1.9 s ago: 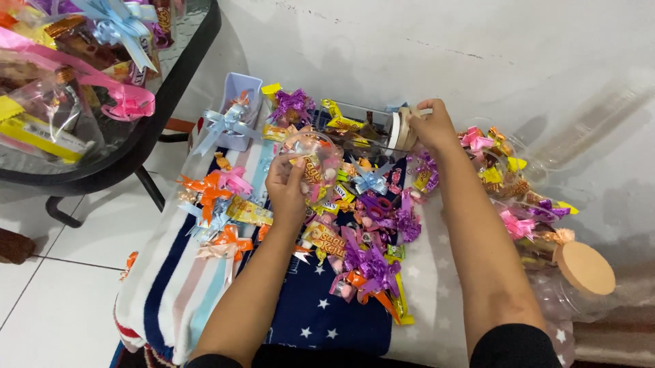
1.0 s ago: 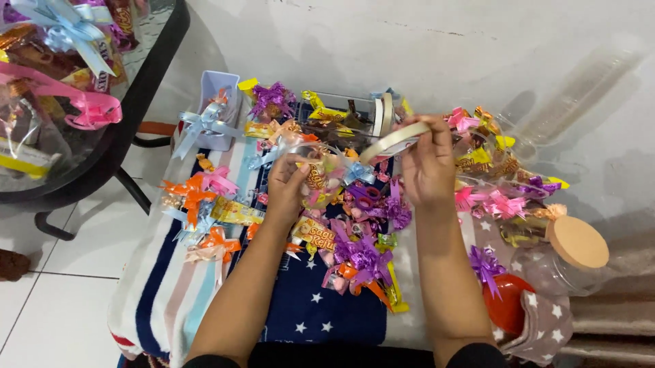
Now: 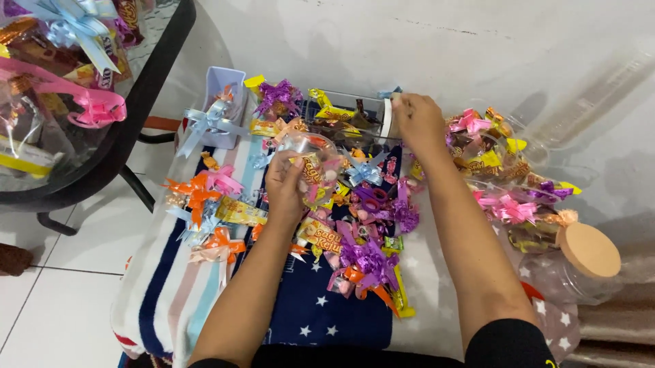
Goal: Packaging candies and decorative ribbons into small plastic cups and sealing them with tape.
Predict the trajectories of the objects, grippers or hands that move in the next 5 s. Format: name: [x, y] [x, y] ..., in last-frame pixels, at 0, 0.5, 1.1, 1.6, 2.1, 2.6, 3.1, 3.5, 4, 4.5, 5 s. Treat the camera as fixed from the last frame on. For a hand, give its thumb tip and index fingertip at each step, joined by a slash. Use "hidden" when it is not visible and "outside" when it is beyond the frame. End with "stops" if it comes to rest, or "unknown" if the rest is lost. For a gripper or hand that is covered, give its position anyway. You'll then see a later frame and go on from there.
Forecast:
clear plastic cup filled with candies: [309, 166] [309, 166] [316, 167] [322, 169] [314, 162] [291, 147] [292, 143] [298, 157] stops
clear tape roll with white core: [393, 109] [392, 106] [407, 93] [383, 161] [395, 186] [400, 183] [393, 182] [377, 179] [350, 180] [344, 188] [351, 194]
left hand: [298, 159]/[296, 157] [298, 159]/[296, 157] [307, 163]/[306, 155] [316, 160]/[312, 158] [324, 166]/[321, 161] [292, 152]/[275, 136] [292, 159]/[260, 134] [344, 188]/[329, 164] [332, 176]/[335, 160] [331, 175]/[336, 158] [343, 179]/[358, 170]
right hand: [393, 101]/[402, 99] [395, 109]/[408, 95] [428, 87]/[437, 54] [397, 171]/[411, 155] [394, 177]/[396, 163] [401, 173]/[398, 166] [396, 174]/[395, 165] [388, 177]/[390, 167] [364, 192]/[367, 180] [359, 204]/[354, 201] [361, 202]/[358, 213]

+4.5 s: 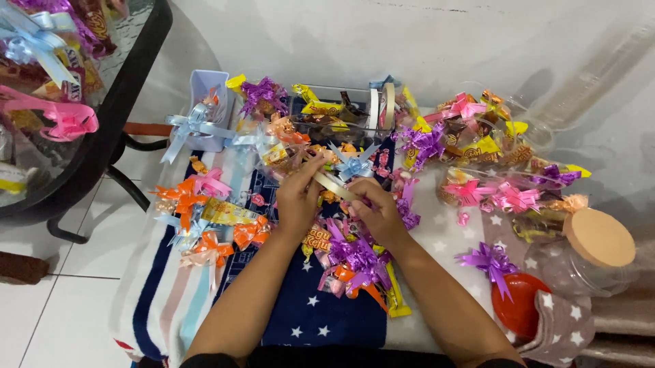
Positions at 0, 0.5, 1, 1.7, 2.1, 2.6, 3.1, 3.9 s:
left hand: [321, 172]/[323, 154] [331, 176]/[345, 166] [330, 177]/[329, 154] [318, 176]/[307, 146] [317, 173]/[294, 138] [325, 175]/[320, 152] [333, 180]/[332, 160] [327, 177]/[335, 160]
right hand: [352, 201]/[347, 198] [352, 200]/[352, 211] [350, 208]/[353, 223] [352, 201]/[339, 210] [353, 202]/[338, 205] [360, 205]/[347, 214] [358, 209]/[345, 215] [353, 205]/[341, 210]

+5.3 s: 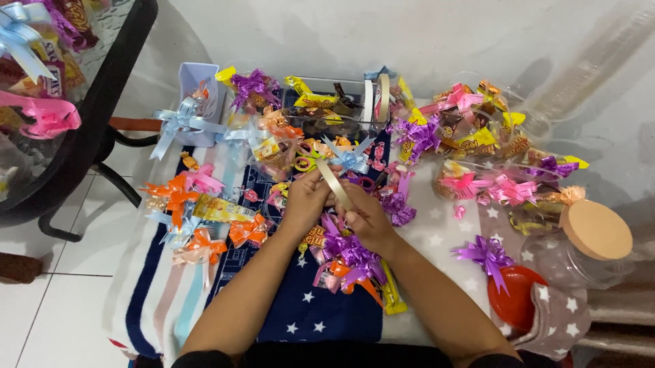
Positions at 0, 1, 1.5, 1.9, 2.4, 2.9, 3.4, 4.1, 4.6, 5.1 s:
clear tape roll with white core: [335, 185] [332, 183] [331, 192] [330, 190] [325, 189] [331, 192] [328, 191] [327, 191] [352, 182] [347, 201]
left hand: [333, 177]/[338, 169] [338, 179]/[345, 180] [334, 177]/[339, 162] [319, 172]/[326, 150] [318, 168]/[318, 149] [325, 174]/[326, 156] [323, 171]/[324, 154] [329, 169]/[329, 158] [329, 188]/[339, 161] [343, 203]/[344, 206]
right hand: [347, 213]/[335, 215] [351, 208]/[336, 212] [346, 206]/[334, 213] [346, 209]/[332, 213] [348, 212]/[336, 222] [347, 208]/[347, 224] [349, 210]/[349, 227] [347, 216]/[338, 223] [373, 196]/[371, 208] [359, 200]/[369, 217]

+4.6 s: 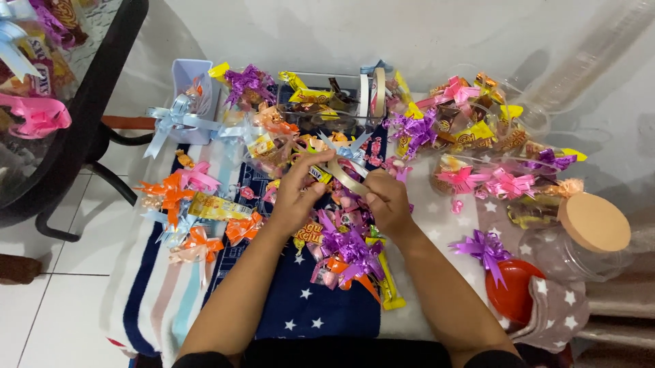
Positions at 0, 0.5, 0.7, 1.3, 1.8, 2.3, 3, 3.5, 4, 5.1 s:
clear tape roll with white core: [348, 177] [343, 196] [342, 197] [344, 197] [338, 194] [338, 187] [338, 191] [333, 187] [332, 181] [332, 179]
left hand: [324, 183]/[334, 155] [339, 198]/[340, 201] [333, 198]/[335, 206] [329, 195]/[338, 201] [341, 200]/[334, 200] [308, 175]/[318, 184] [345, 196]/[342, 183] [320, 177]/[325, 171] [304, 164]/[318, 161] [309, 168]/[324, 147]
right hand: [369, 190]/[368, 203] [355, 194]/[365, 211] [354, 195]/[365, 213] [355, 196]/[365, 209] [359, 199]/[350, 211] [365, 199]/[349, 209] [354, 197]/[341, 202] [356, 197]/[341, 203] [358, 197]/[343, 203] [356, 203]/[342, 206]

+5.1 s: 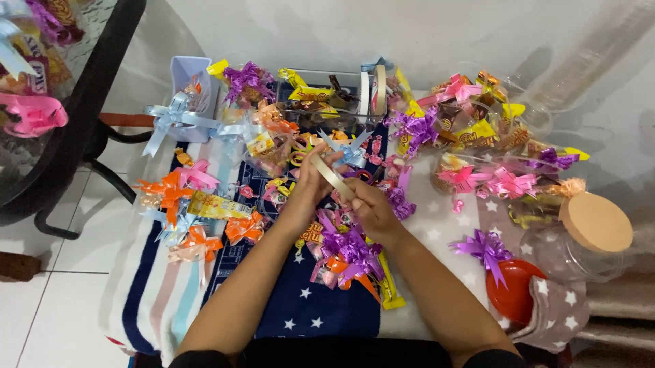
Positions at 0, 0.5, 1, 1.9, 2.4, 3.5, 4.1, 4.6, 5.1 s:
left hand: [309, 166]/[324, 145] [326, 174]/[322, 154] [329, 181]/[326, 151] [298, 158]/[334, 166] [294, 158]/[338, 174] [297, 158]/[341, 172] [321, 168]/[329, 160] stops
right hand: [355, 201]/[342, 204] [350, 198]/[335, 205] [348, 203]/[337, 210] [343, 199]/[330, 206] [341, 204]/[336, 214] [347, 201]/[333, 206] stops

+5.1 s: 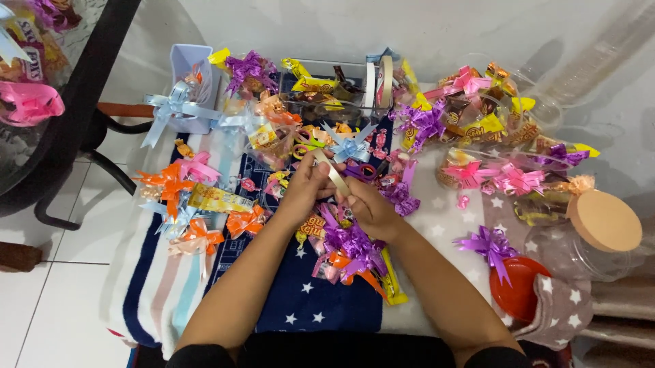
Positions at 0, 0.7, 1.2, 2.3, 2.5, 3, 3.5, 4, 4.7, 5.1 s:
clear tape roll with white core: [333, 173] [333, 174] [330, 169] [347, 159] [347, 159] [346, 160] [348, 162] stops
left hand: [325, 160]/[330, 155] [325, 161]/[328, 157] [296, 148]/[332, 153] [354, 195]/[329, 136] [353, 196]/[327, 137] [353, 197]/[328, 139] [350, 193]/[328, 136] [340, 172]/[333, 135] [343, 180]/[330, 134] [345, 189]/[333, 137]
right hand: [351, 195]/[341, 205] [348, 195]/[343, 206] [348, 187]/[336, 169] [364, 181]/[349, 179] [363, 183]/[348, 178] [362, 183]/[344, 178] [357, 195]/[342, 182] [364, 185]/[349, 197] [355, 190]/[336, 176] [356, 190]/[337, 179]

